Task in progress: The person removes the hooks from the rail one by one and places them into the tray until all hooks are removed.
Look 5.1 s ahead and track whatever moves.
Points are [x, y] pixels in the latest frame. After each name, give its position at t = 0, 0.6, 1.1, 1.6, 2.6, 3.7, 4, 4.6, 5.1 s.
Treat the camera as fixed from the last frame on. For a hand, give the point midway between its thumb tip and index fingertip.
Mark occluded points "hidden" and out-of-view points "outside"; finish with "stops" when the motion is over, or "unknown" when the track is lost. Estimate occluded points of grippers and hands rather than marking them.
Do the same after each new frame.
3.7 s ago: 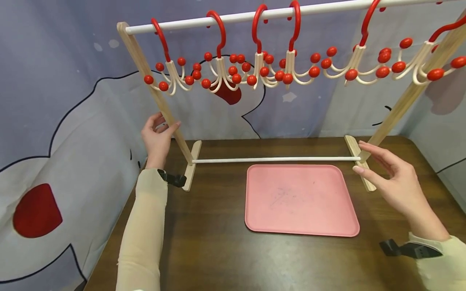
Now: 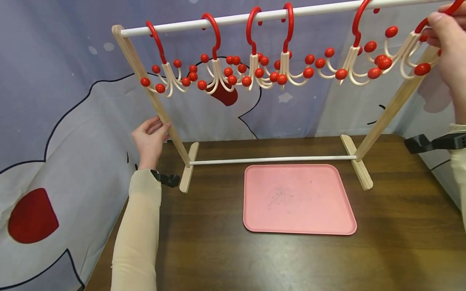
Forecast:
red and cream multi-prong hook: [408, 45] [410, 55] [398, 71] [382, 89] [330, 139] [280, 171] [272, 173] [262, 175] [263, 176]
right hand: [430, 13] [432, 25] [417, 43] [392, 68] [337, 129] [283, 161] [274, 164] [264, 167] [264, 166]

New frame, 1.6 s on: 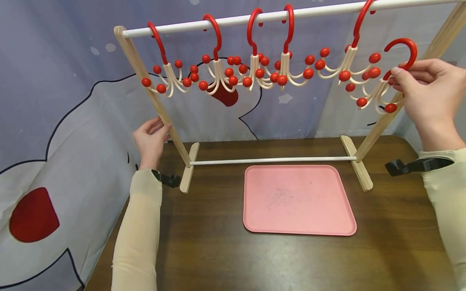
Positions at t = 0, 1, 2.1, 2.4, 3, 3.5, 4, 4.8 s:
red and cream multi-prong hook: [381, 89] [330, 139] [280, 170] [272, 172] [263, 175] stops
right hand: [391, 68] [337, 129] [283, 161] [275, 163] [264, 166] [265, 165] [280, 165] [315, 163]

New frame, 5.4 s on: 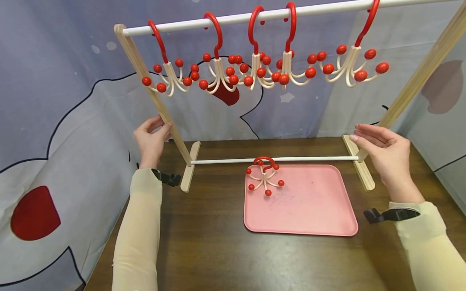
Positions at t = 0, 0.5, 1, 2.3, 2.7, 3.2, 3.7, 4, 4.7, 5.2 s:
red and cream multi-prong hook: [352, 58] [352, 58] [352, 58] [354, 56] [356, 56] [365, 50] [380, 46] [390, 45] [384, 74] [355, 110]
right hand: [351, 132] [387, 89] [382, 54] [367, 28] [367, 28] [377, 19] [401, 11] [415, 11] [408, 47] [370, 94]

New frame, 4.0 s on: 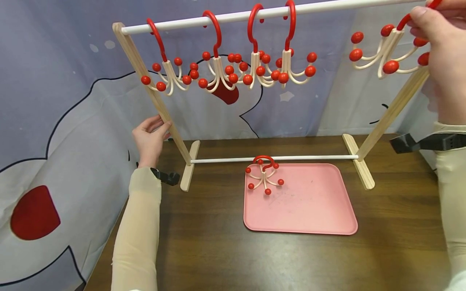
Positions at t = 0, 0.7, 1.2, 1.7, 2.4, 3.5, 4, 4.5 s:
red and cream multi-prong hook: [391, 44] [384, 73] [355, 109] [326, 143] [307, 173] [294, 176] stops
right hand: [416, 9] [409, 45] [370, 93] [333, 133] [311, 162] [296, 166] [297, 166] [307, 151]

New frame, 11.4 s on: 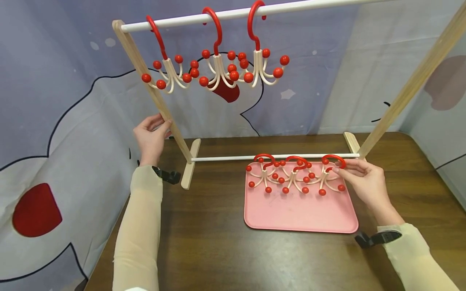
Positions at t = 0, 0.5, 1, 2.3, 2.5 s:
right hand: [334, 165] [340, 156] [337, 148] [296, 106] [299, 91]

